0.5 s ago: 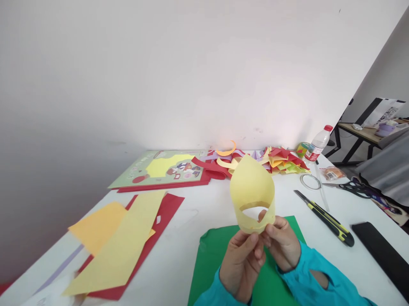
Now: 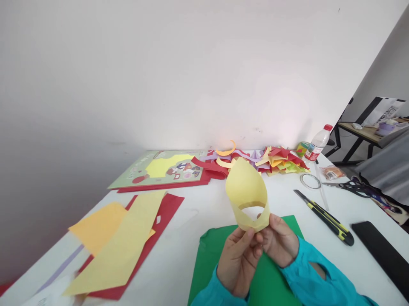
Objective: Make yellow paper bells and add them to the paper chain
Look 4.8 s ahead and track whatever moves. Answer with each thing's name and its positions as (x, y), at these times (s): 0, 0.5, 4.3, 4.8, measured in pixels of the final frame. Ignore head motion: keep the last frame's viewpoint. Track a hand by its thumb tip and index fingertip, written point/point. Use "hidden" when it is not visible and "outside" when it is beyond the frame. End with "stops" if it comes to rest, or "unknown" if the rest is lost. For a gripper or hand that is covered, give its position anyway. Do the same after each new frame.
yellow paper bell: (248, 195) (256, 199) (273, 212) (275, 215)
left hand: (257, 229)/(257, 226) (262, 234)/(265, 235) (273, 255)/(276, 251) (278, 258)/(282, 254)
right hand: (269, 216)/(261, 225) (276, 218)/(268, 229) (266, 218)/(259, 224) unknown

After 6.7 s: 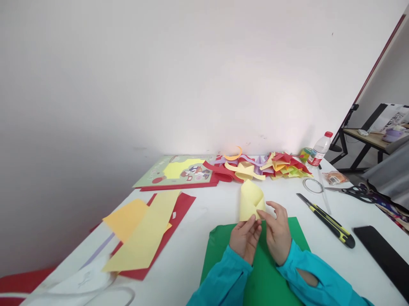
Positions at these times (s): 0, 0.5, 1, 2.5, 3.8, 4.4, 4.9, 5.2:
thin roll of white tape: (314, 185) (314, 185) (314, 185) (314, 185) (293, 182) (274, 200) (274, 210) (274, 209)
left hand: (254, 216)/(255, 215) (249, 215)/(250, 215) (251, 216)/(251, 213) (242, 215)/(248, 208) (247, 218)/(253, 211) (273, 203)/(275, 202) (274, 204)/(274, 211) (276, 204)/(271, 200)
right hand: (268, 219)/(257, 211) (267, 221)/(265, 201) (263, 218)/(263, 204) (267, 216)/(257, 211) (298, 190)/(296, 192) (288, 212)/(289, 199) (290, 206)/(282, 214) (290, 212)/(282, 219)

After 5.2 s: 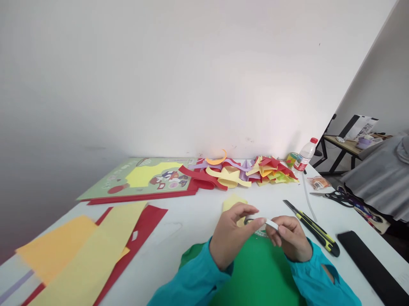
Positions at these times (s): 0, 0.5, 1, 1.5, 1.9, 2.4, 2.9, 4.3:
thin roll of white tape: (262, 227) (275, 210) (279, 209) (272, 209) (275, 211) (277, 212) (278, 213) (274, 211)
left hand: (264, 219)/(259, 214) (260, 207)/(259, 225) (266, 219)/(264, 228) (272, 225)/(273, 230) (272, 225)/(270, 228) (270, 222)/(272, 225) (272, 226)/(270, 226) (273, 228)/(269, 231)
right hand: (279, 228)/(270, 236) (268, 230)/(260, 225) (270, 226)/(262, 222) (270, 222)/(263, 216) (270, 222)/(262, 221) (270, 221)/(263, 224) (270, 219)/(264, 220) (269, 224)/(266, 215)

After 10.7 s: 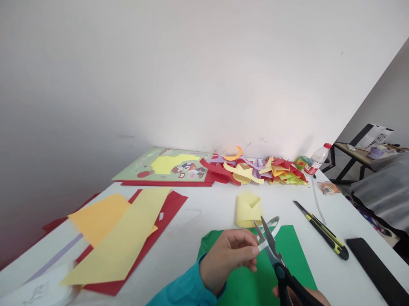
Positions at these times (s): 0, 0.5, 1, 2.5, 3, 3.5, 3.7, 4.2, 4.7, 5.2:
yellow paper bell: (249, 209) (249, 209) (249, 209) (249, 209) (249, 209) (249, 209) (249, 209) (249, 209) (251, 207) (261, 204)
thin roll of white tape: (269, 229) (268, 229) (268, 229) (278, 233) (320, 203) stops
short strip of white tape: (261, 247) (262, 247) (259, 244) (262, 241) (261, 237) (258, 230) (256, 230) (262, 228) (272, 208) (262, 221)
left hand: (265, 252)/(258, 255) (263, 252)/(257, 255) (262, 249)/(256, 251) (262, 246)/(257, 250) (261, 244)/(257, 247) (256, 236)/(257, 243) (246, 238)/(257, 237) (248, 236)/(258, 233) (252, 216)/(255, 215) (261, 223)/(262, 222)

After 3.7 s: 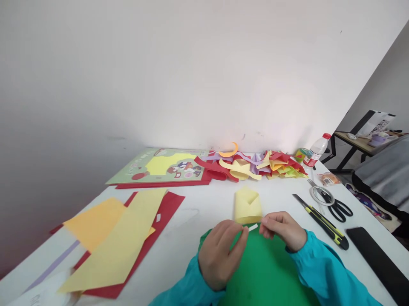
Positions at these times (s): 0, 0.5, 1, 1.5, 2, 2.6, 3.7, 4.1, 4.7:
yellow paper bell: (248, 206) (248, 206) (248, 203) (258, 200) (255, 202) (256, 201) stops
short strip of white tape: (253, 227) (260, 225) (269, 203) (259, 217) (255, 220) (255, 220) (258, 219) hidden hidden
left hand: (242, 236)/(254, 234) (244, 234)/(255, 231) (250, 212)/(253, 211) (258, 219)/(259, 219) (256, 218)/(258, 220) (257, 219)/(259, 220) (260, 222)/(261, 220) (258, 221)/(259, 220) (257, 217)/(257, 218)
right hand: (260, 219)/(260, 234) (262, 220)/(265, 227) (272, 204)/(271, 203) (262, 220)/(259, 224) (258, 221)/(257, 224) (258, 220)/(258, 225) (259, 221)/(258, 228) (259, 224)/(259, 233) (256, 220)/(263, 225)

